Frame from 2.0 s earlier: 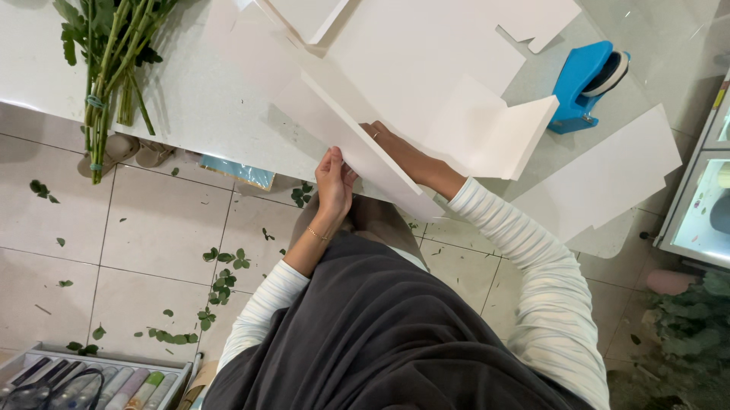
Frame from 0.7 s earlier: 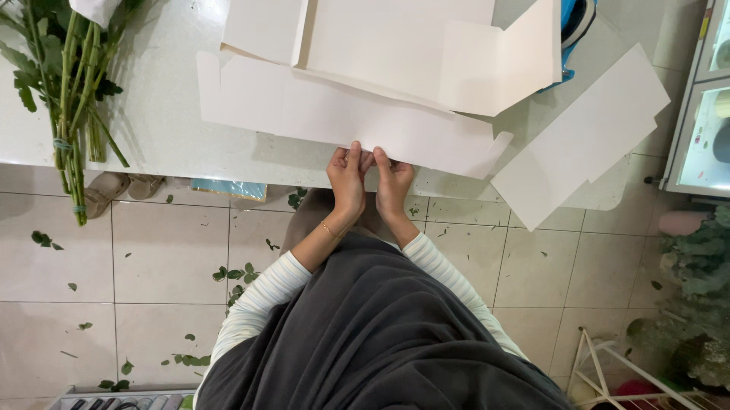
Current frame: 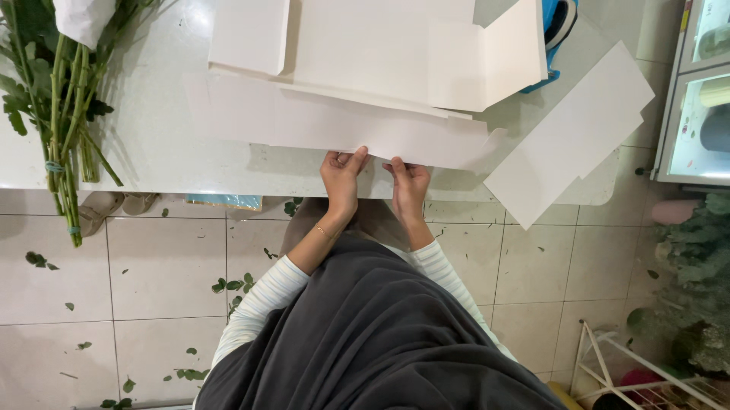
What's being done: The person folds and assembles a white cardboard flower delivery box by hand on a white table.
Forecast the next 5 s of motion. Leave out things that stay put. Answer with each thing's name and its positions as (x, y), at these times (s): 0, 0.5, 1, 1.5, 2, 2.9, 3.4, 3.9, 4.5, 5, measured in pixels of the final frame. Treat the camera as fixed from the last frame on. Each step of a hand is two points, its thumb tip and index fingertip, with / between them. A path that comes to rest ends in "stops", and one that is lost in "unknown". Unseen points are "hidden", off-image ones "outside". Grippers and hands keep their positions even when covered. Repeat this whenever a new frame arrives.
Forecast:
white cardboard flower box: (363, 59) (355, 60) (332, 67) (342, 68) (350, 66) (356, 53) (366, 59) (372, 62) stops
left hand: (360, 151)/(351, 144) (350, 155)/(339, 144) (336, 156)/(316, 128) (343, 163)/(347, 152) (331, 152)/(334, 142) (375, 150)/(367, 151) (379, 150)/(369, 156) (366, 151)/(358, 156) (352, 156)/(345, 165) (329, 160)/(331, 166)
right hand: (394, 154)/(397, 151) (383, 159)/(381, 163) (378, 141)/(364, 136) (351, 148)/(339, 135) (355, 151)/(336, 128) (393, 146)/(392, 150) (389, 154)/(389, 158) (377, 156)/(377, 160) (360, 156)/(363, 162) (360, 162)/(359, 167)

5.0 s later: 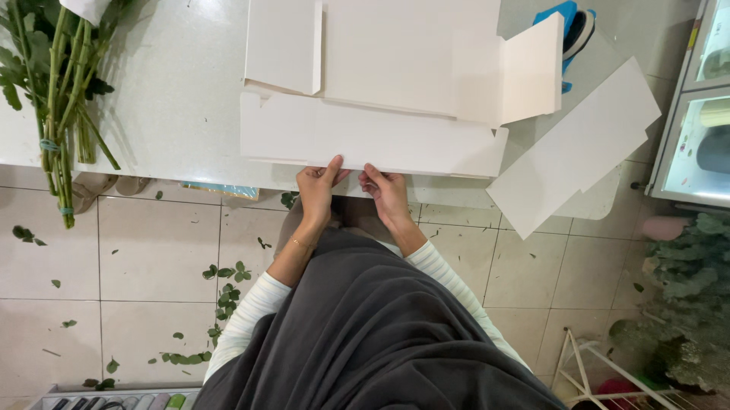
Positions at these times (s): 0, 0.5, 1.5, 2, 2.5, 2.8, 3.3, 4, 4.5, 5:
white cardboard flower box: (388, 68) (390, 68) (375, 88) (372, 83) (390, 70) (375, 72) (398, 54) (399, 33) (405, 34) (400, 45)
left hand: (334, 160)/(336, 166) (312, 161)/(319, 167) (310, 169)/(298, 143) (315, 175)/(305, 149) (352, 157)/(314, 133) (317, 152)/(319, 144) (365, 122)/(327, 101) (396, 86)/(387, 46) (412, 109)/(410, 65) (227, 86)/(192, 56)
right hand: (366, 165)/(364, 169) (405, 163)/(400, 173) (390, 210)/(393, 193) (385, 166)/(368, 140) (389, 156)/(377, 140) (378, 142)/(362, 127) (391, 111)/(382, 100) (436, 71)/(437, 37) (435, 62)/(438, 40) (414, 147)/(402, 122)

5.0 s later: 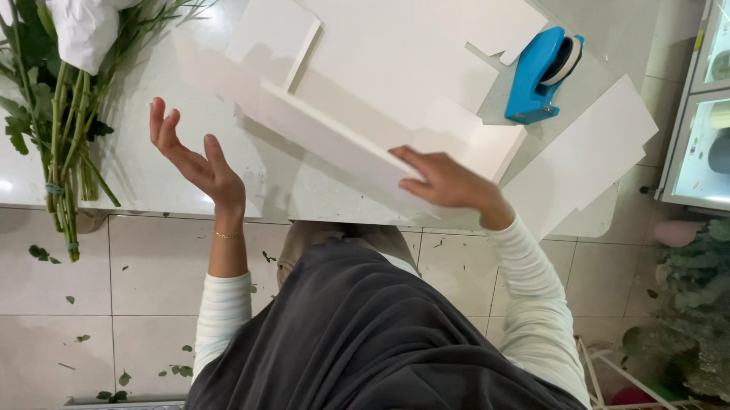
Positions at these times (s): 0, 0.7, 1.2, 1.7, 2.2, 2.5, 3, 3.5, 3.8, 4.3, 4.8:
white cardboard flower box: (382, 85) (366, 122) (359, 98) (366, 76) (367, 85) (371, 86) (361, 82) (359, 81) (359, 79) (358, 78) (366, 80)
left hand: (215, 134)/(180, 109) (327, 202)/(328, 184) (341, 181)/(344, 172) (351, 197)/(366, 152) (365, 200)/(372, 170) (368, 193)/(375, 165) (369, 189)/(373, 167) (373, 183)/(362, 175) (374, 182)/(361, 177) (369, 185)/(364, 170) (371, 190)/(368, 177)
right hand: (400, 182)/(388, 158) (381, 222)/(372, 186) (358, 144)/(358, 116) (366, 105)/(365, 85) (314, 124)/(314, 102) (316, 124)/(312, 103) (293, 106)/(279, 102) (295, 71)/(292, 62) (283, 80)/(244, 78) (284, 100)/(252, 102) (322, 104)/(307, 103)

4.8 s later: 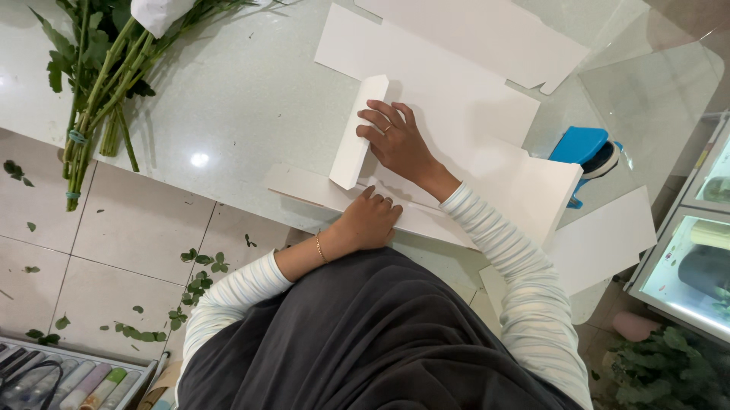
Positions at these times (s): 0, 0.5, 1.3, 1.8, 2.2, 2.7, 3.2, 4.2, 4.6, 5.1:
white cardboard flower box: (420, 128) (420, 133) (423, 136) (417, 135) (416, 133) (417, 132) (419, 130) (405, 126) (408, 119) (418, 89)
left hand: (389, 229)/(389, 214) (384, 231)/(390, 215) (362, 152)/(330, 100) (302, 132)/(299, 107) (276, 140)/(282, 117) (282, 177)/(266, 158) (303, 155)/(278, 125) (252, 115)/(261, 98) (282, 130)/(286, 105) (275, 108)/(274, 75)
right hand: (371, 135)/(358, 131) (345, 154)/(341, 132) (339, 152)/(339, 137) (360, 175)/(359, 169) (342, 199)/(338, 179) (345, 192)/(345, 171) (302, 140)/(291, 118) (379, 179)/(370, 155) (373, 203)/(375, 191) (397, 145)/(399, 137)

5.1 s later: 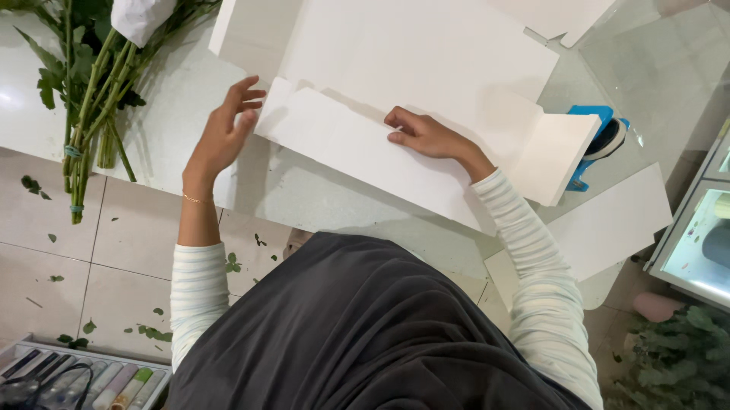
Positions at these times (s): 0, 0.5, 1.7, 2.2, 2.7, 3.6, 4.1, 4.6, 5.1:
white cardboard flower box: (405, 80) (409, 70) (420, 88) (410, 94) stops
left hand: (256, 111)/(256, 78) (316, 139)/(274, 95) (360, 173)/(367, 169) (346, 172)/(366, 174) (360, 181)/(366, 177) (346, 174)/(351, 147) (332, 172)/(339, 164) (327, 166)/(295, 134) (361, 182)/(372, 157)
right hand: (387, 139)/(390, 131) (391, 123)/(393, 119) (385, 161)/(382, 147) (294, 102)/(269, 96) (313, 122)/(298, 104) (395, 182)/(373, 160) (373, 179)/(364, 169) (367, 186)/(360, 177) (367, 183)/(377, 166)

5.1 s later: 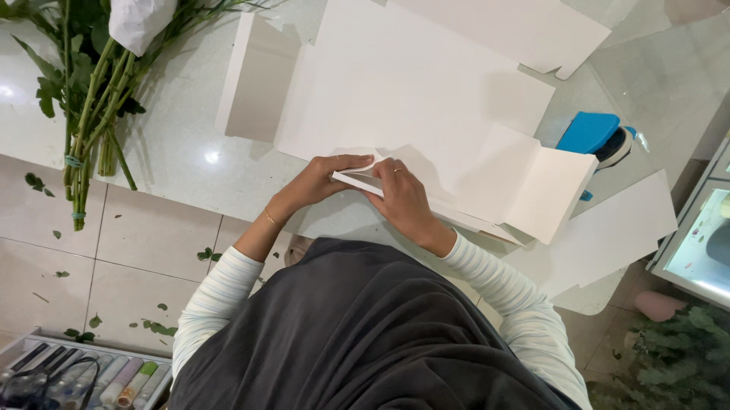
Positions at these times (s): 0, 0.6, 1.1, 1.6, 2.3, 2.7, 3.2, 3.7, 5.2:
white cardboard flower box: (413, 100) (412, 103) (437, 124) (416, 117) (417, 119) (410, 115) (413, 121) (400, 119) (394, 129)
left hand: (359, 190)/(370, 165) (346, 184)/(359, 170) (370, 198)/(378, 140) (397, 207)/(412, 189) (396, 204)/(395, 201) (393, 199)/(394, 197) (392, 205)/(395, 208) (389, 211)/(395, 210) (373, 239)/(401, 219)
right hand: (366, 191)/(375, 175) (374, 197)/(373, 172) (481, 242)/(498, 211) (434, 211)/(438, 195) (463, 237)/(488, 220) (439, 233)/(438, 196) (441, 232)/(437, 215) (429, 249)/(471, 234) (470, 248)/(479, 236)

